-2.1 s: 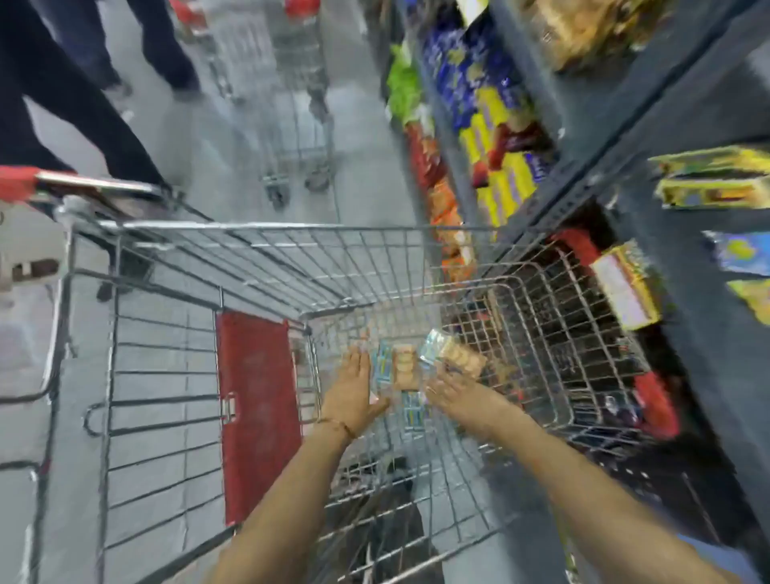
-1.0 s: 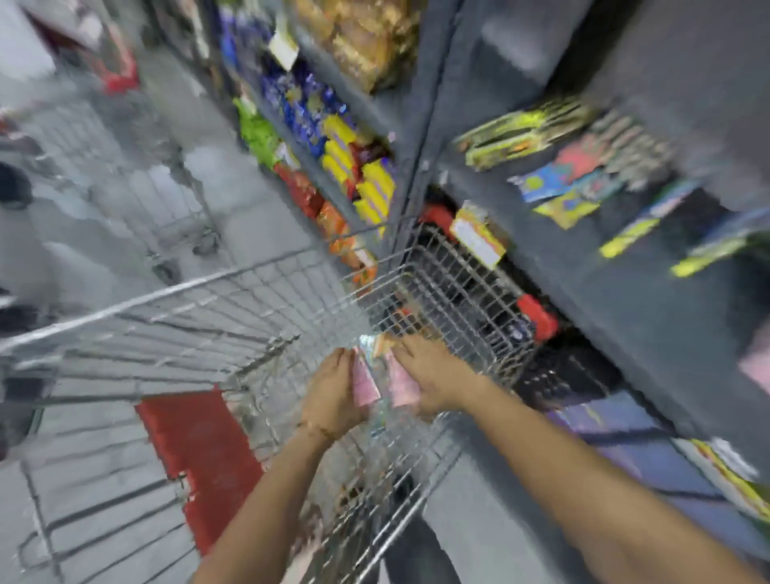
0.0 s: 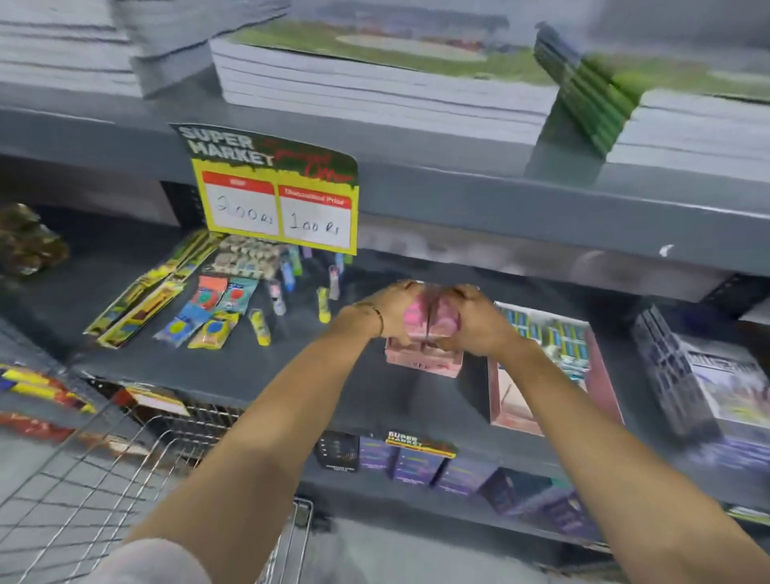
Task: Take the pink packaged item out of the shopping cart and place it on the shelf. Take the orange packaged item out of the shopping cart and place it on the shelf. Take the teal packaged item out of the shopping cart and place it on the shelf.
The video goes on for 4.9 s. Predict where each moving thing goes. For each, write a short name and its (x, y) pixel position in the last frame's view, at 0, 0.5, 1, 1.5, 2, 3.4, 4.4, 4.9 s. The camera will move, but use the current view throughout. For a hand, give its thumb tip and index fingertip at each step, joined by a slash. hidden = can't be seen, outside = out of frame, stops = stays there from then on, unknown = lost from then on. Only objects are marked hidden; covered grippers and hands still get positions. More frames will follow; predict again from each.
pink packet: (445, 318) (430, 323) hidden hidden hidden hidden hidden hidden
orange packet: outside outside outside outside outside (416, 312) hidden hidden
orange packet: hidden hidden hidden hidden (168, 550) (439, 313) hidden hidden
left hand: (408, 344)/(423, 286) (398, 334)/(400, 281) (147, 535)/(80, 503) outside outside (418, 332)/(423, 282) outside outside
right hand: (434, 346)/(440, 298) (431, 339)/(425, 310) (172, 496)/(120, 482) (201, 517)/(161, 560) (205, 540)/(145, 538) (422, 340)/(433, 285) (160, 580)/(132, 538) (179, 572)/(159, 535)

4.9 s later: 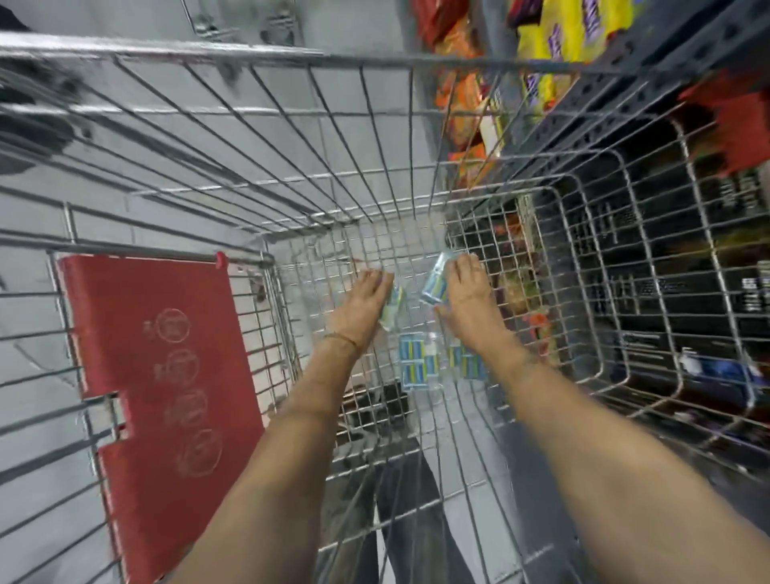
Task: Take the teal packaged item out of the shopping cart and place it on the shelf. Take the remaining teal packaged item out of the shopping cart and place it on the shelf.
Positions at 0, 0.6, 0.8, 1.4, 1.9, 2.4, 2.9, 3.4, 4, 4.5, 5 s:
teal striped packet: (392, 306) (550, 314) outside outside outside hidden hidden hidden hidden hidden hidden
teal striped packet: (437, 279) (657, 344) outside outside outside hidden hidden hidden hidden hidden hidden
teal striped packet: (417, 360) (417, 360) (417, 360) (417, 360) (417, 360) (417, 360) (417, 360) (432, 358) (440, 333) outside hidden
teal striped packet: (469, 361) (469, 361) (469, 361) (469, 361) (469, 361) (469, 361) (469, 361) (459, 353) (475, 335) outside hidden
left hand: (369, 317)/(386, 269) (513, 356)/(558, 265) outside unknown
right hand: (436, 304)/(454, 256) (646, 406)/(687, 317) outside outside outside unknown

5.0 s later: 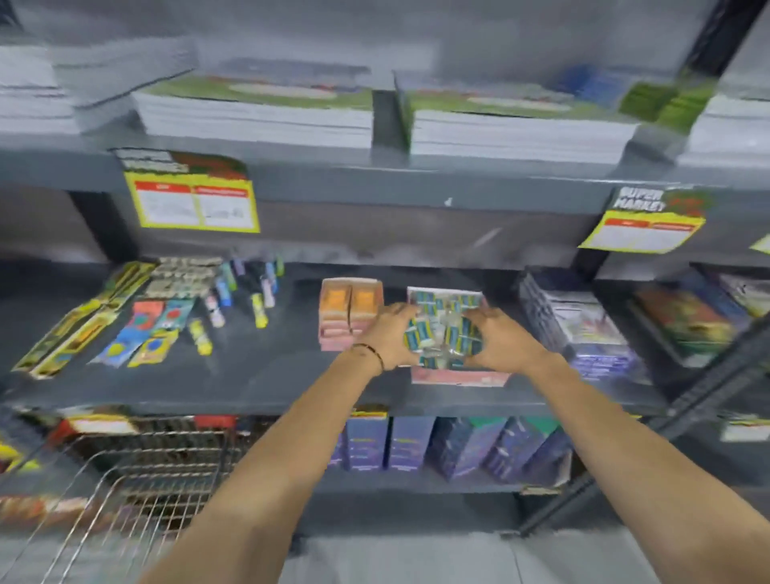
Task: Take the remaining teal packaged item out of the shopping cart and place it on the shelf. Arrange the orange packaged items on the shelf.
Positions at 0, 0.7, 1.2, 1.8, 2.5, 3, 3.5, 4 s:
teal striped packet: (421, 334) (442, 352) (441, 354) (442, 354) hidden hidden (432, 353) (432, 353)
teal striped packet: (462, 336) (466, 355) (464, 359) (459, 358) (473, 354) stops
left hand: (419, 360)/(417, 309) (431, 361)/(438, 334) (426, 355)/(436, 346) (426, 352)/(439, 336) (317, 319)/(325, 292) (336, 306)/(338, 305) (329, 343)/(323, 308) (352, 367)/(338, 333)
right hand: (461, 365)/(466, 311) (473, 366)/(461, 346) (480, 361)/(465, 350) (468, 354)/(466, 349) (384, 320)/(362, 301) (377, 322)/(360, 298) (380, 350)/(376, 327) (374, 371)/(370, 336)

